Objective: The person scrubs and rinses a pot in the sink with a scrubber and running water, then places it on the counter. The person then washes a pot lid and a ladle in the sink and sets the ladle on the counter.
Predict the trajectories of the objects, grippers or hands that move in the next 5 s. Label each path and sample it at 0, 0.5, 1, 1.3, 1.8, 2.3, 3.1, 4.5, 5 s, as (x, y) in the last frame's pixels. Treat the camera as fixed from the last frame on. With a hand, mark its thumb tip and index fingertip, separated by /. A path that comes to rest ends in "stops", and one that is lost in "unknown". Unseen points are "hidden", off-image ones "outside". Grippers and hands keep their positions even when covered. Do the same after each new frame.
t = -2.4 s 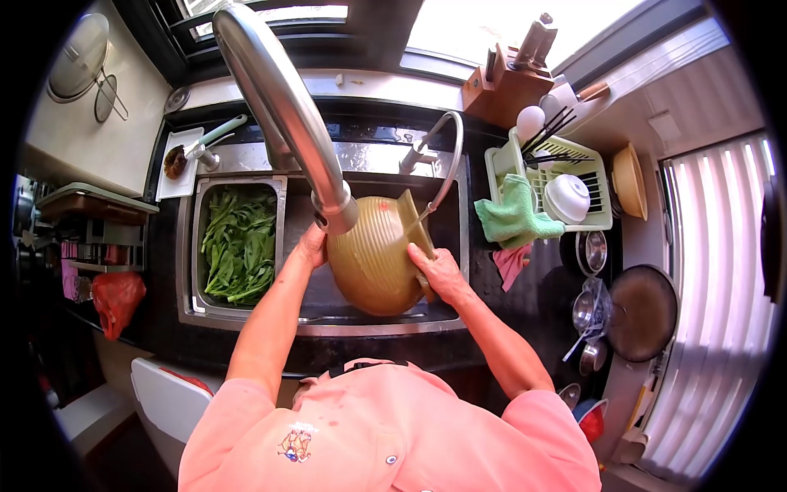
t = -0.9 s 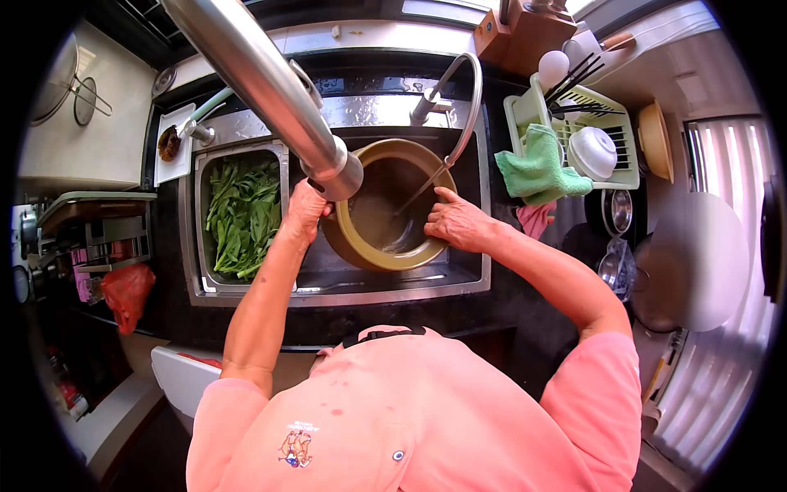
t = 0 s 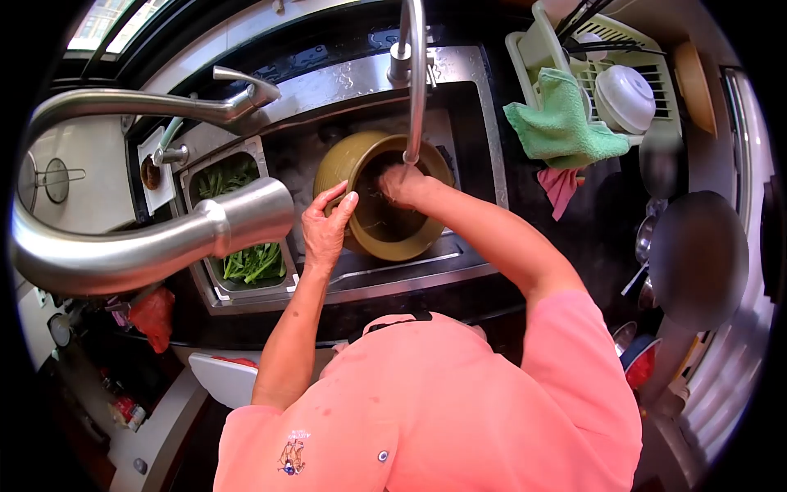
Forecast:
left hand: (355, 196)/(347, 184) (361, 187)/(351, 181) (356, 181)/(346, 176) (358, 170)/(350, 168) (359, 175)/(349, 172) (364, 168)/(358, 163) (360, 165)/(354, 163) (362, 154)/(353, 160) (359, 177)/(351, 177)
right hand: (389, 194)/(390, 190) (332, 216)/(319, 223) (387, 180)/(387, 179) (343, 184)/(336, 190) (384, 171)/(388, 172) (389, 154)/(378, 154) (441, 214)/(444, 209) (382, 242)/(376, 233) (392, 180)/(394, 177)

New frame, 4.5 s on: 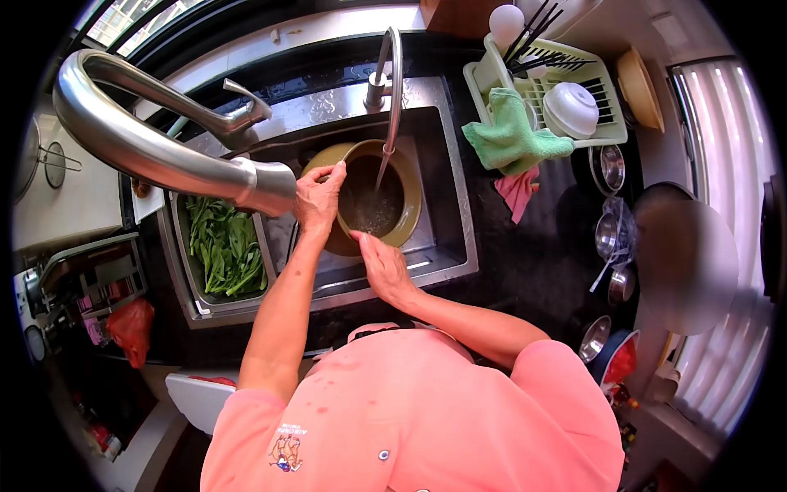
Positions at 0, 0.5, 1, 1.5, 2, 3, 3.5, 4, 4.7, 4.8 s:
olive-brown clay pot: (363, 197) (362, 206) (367, 199) (373, 206) (371, 212) (390, 217) (420, 239) (419, 261) (436, 285) (432, 279)
left hand: (344, 163)/(334, 171) (340, 185)/(332, 187) (342, 174)/(335, 177) (347, 181)/(346, 177) (368, 199)/(334, 184) (386, 238)/(349, 214) (467, 296)/(451, 263) (326, 250)/(357, 235) (355, 268)/(382, 250) (353, 252)/(383, 244)
right hand: (360, 241)/(354, 237) (365, 200)/(366, 197) (369, 164)/(359, 162) (363, 166)/(358, 151) (382, 193)/(370, 207) (461, 203)/(425, 199) (492, 245)/(454, 231) (487, 267)/(455, 253) (531, 307)/(502, 285) (520, 303)/(491, 281)

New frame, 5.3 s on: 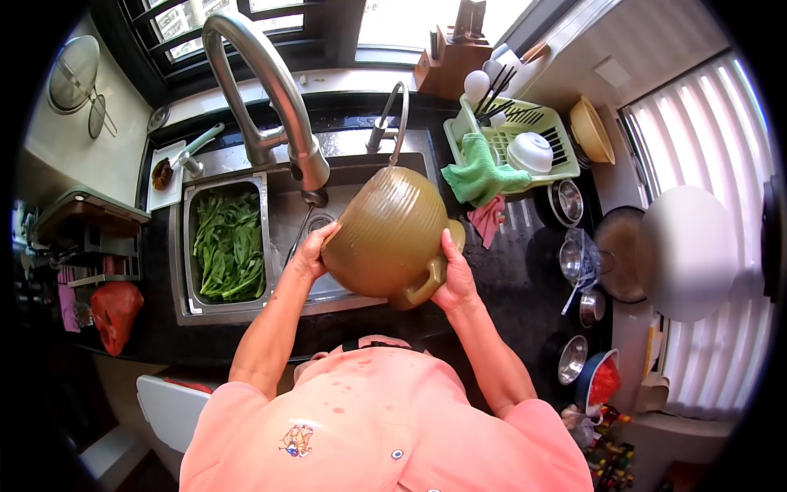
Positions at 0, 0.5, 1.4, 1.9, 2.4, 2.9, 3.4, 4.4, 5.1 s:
olive-brown clay pot: (389, 236) (366, 212) (377, 223) (394, 243) (396, 234) (368, 214) (363, 222) (374, 219) (371, 223)
left hand: (335, 221)/(352, 224) (363, 209)/(334, 184) (327, 192)/(350, 199) (367, 181)/(388, 194) (337, 194)/(352, 198) (315, 202)/(314, 200) (342, 211)/(314, 209) (357, 215)/(338, 205) (361, 206)/(347, 212)
right hand: (448, 231)/(423, 225) (405, 199)/(375, 197) (405, 203)/(397, 215) (396, 208)/(411, 229) (418, 276)/(428, 254) (410, 249)/(409, 240) (398, 246)/(397, 247) (349, 195)/(340, 195) (373, 251)/(376, 257)

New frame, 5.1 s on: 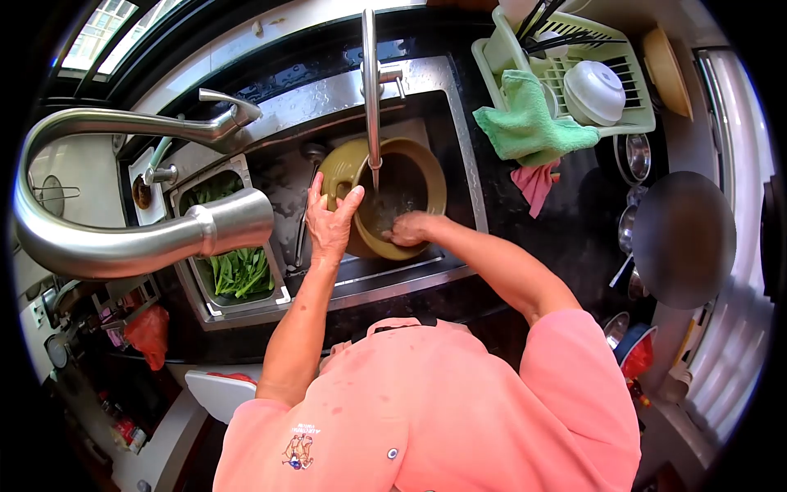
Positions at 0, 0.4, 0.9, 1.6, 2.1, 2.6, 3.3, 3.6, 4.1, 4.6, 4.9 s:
olive-brown clay pot: (381, 198) (384, 203) (385, 206) (378, 202) (399, 205) (408, 223) (443, 261) (442, 272) (443, 282) (534, 290) (575, 274)
left hand: (359, 192)/(346, 194) (362, 211)/(350, 216) (359, 207)/(348, 201) (317, 197)/(331, 198) (382, 213)/(351, 192) (457, 292)/(421, 249) (515, 364)/(511, 334) (511, 379)/(504, 352) (496, 390)/(490, 367) (433, 326)/(467, 324) (519, 272)/(537, 301)
right hand: (389, 229)/(396, 230) (392, 225)/(402, 226) (345, 210)/(333, 223) (402, 179)/(389, 194) (454, 203)/(422, 195) (493, 245)/(462, 228) unknown

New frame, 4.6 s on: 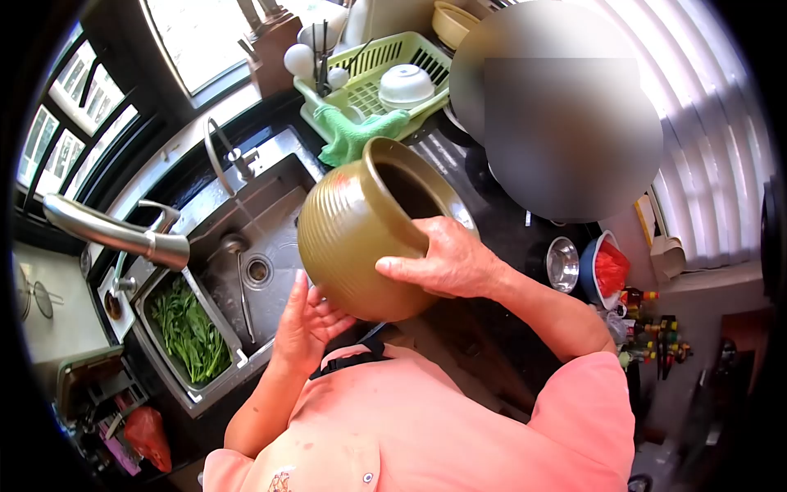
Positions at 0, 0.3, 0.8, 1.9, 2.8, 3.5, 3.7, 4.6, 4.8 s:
olive-brown clay pot: (381, 231) (438, 213) (465, 193) stops
left hand: (293, 273)/(341, 280) (354, 221)/(412, 250) (400, 198)/(446, 210) (368, 232)/(387, 255) (348, 305)/(338, 293) (481, 391)/(480, 380) (544, 445)/(546, 436) (591, 482)/(590, 479) (600, 483)/(600, 480)
right hand: (384, 265)/(387, 243) (427, 241)/(445, 238) (458, 222)/(469, 214) (470, 235)/(483, 228) (406, 304)/(408, 292) (503, 427)/(507, 420) (529, 460)/(532, 455) outside outside

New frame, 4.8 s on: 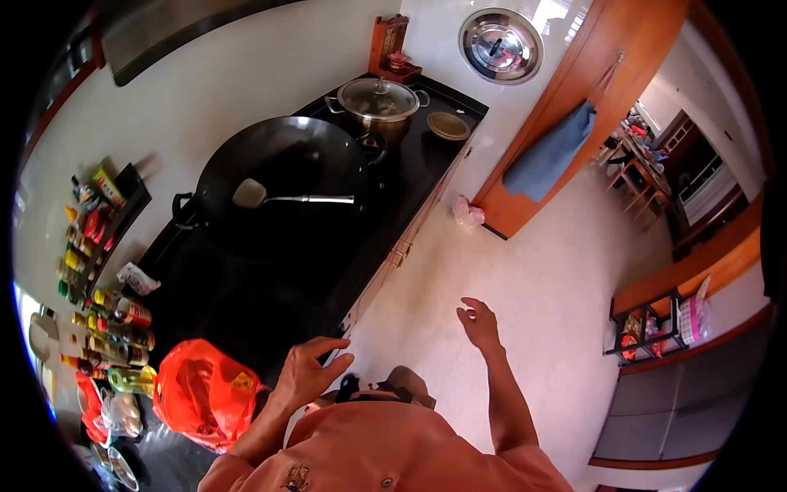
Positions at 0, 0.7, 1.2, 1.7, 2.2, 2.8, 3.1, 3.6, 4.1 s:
round clay pot lid: (448, 125) (447, 125) (451, 135) (394, 295) outside hidden hidden hidden hidden
left hand: (349, 358)/(346, 343) (393, 230)/(388, 234) (394, 250)/(388, 258) (395, 457)/(381, 453) outside unknown
right hand: (460, 310)/(465, 300) (454, 127)/(446, 142) (458, 146)/(457, 147) (416, 298)/(408, 297) outside unknown

